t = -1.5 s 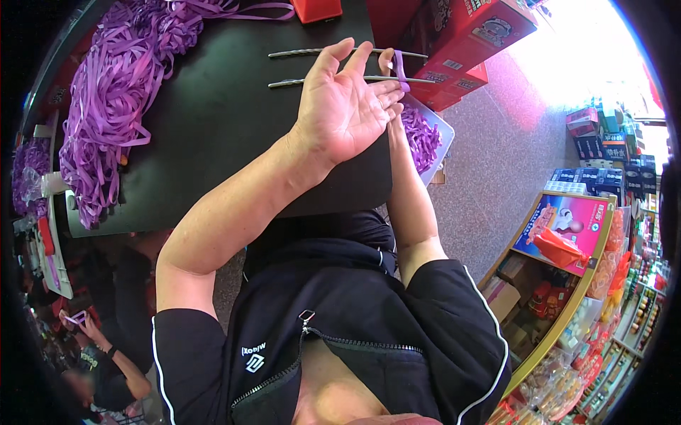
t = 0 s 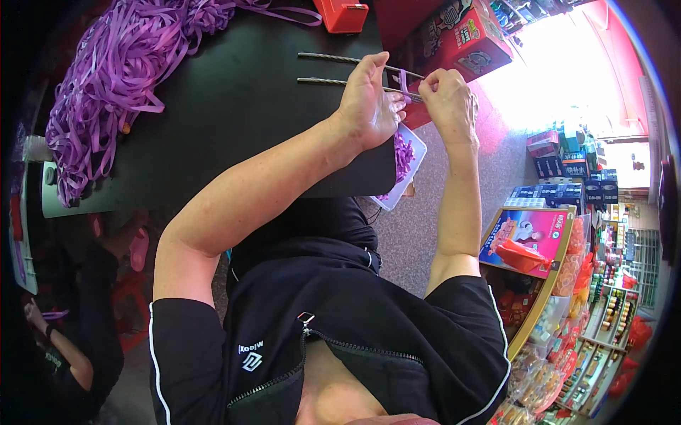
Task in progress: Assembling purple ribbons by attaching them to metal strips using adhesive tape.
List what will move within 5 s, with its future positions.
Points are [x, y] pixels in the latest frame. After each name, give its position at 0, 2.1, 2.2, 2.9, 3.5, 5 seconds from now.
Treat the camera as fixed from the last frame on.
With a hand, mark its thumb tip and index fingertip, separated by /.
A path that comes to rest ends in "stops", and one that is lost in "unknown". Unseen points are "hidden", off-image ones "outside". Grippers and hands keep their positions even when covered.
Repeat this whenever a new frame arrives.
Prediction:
right hand: [427, 83]/[430, 87] [403, 84]/[392, 85] [403, 84]/[392, 84] [406, 86]/[391, 88] [409, 83]/[402, 85] [465, 101]/[460, 94]

